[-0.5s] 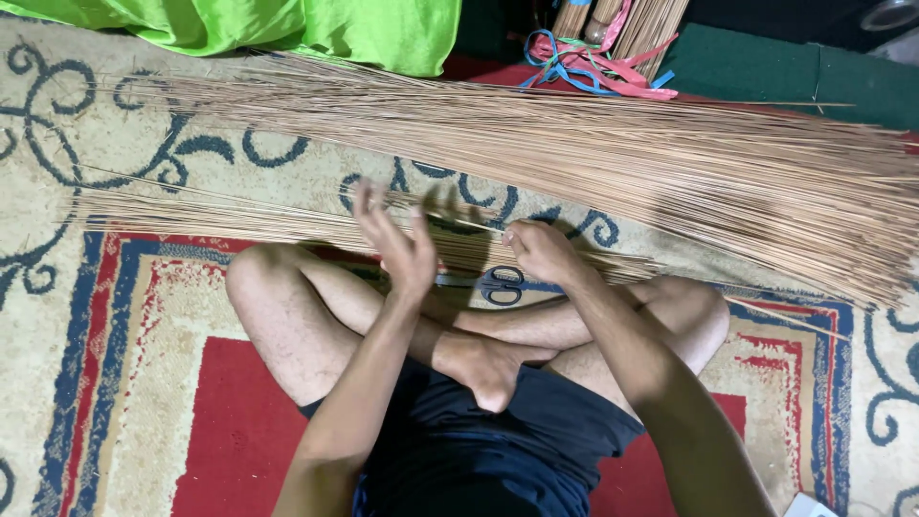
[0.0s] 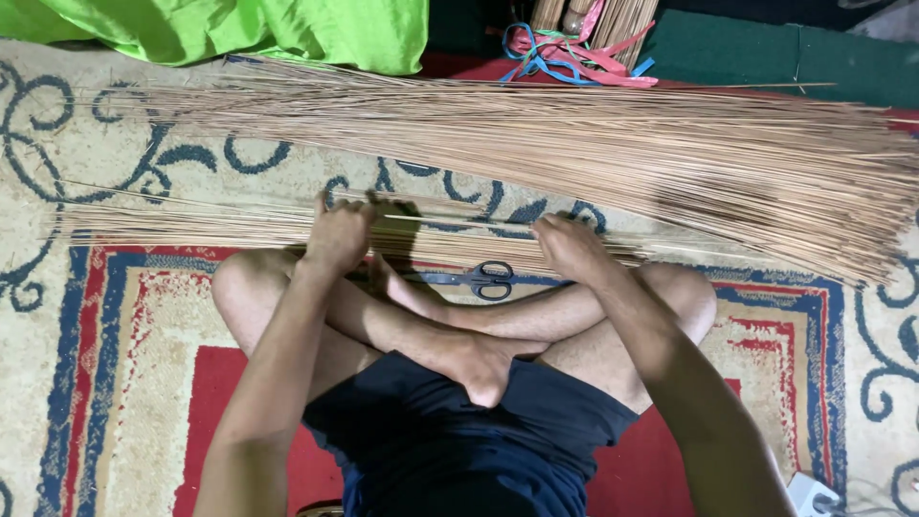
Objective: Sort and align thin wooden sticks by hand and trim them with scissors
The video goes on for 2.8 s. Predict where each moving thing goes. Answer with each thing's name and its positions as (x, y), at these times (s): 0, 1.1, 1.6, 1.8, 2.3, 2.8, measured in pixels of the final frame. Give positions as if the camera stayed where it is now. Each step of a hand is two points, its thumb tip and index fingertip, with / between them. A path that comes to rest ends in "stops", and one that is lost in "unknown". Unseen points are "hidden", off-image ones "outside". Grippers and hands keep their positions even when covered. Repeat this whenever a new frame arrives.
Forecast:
left hand: (361, 225)/(371, 221) (397, 239)/(403, 234) (408, 242)/(407, 239) (407, 242)/(403, 237) (411, 245)/(408, 241) (413, 237)/(407, 237)
right hand: (539, 239)/(537, 239) (549, 255)/(549, 245) (554, 256)/(556, 245) (549, 260)/(554, 253) (556, 254)/(554, 253) (555, 255)/(559, 250)

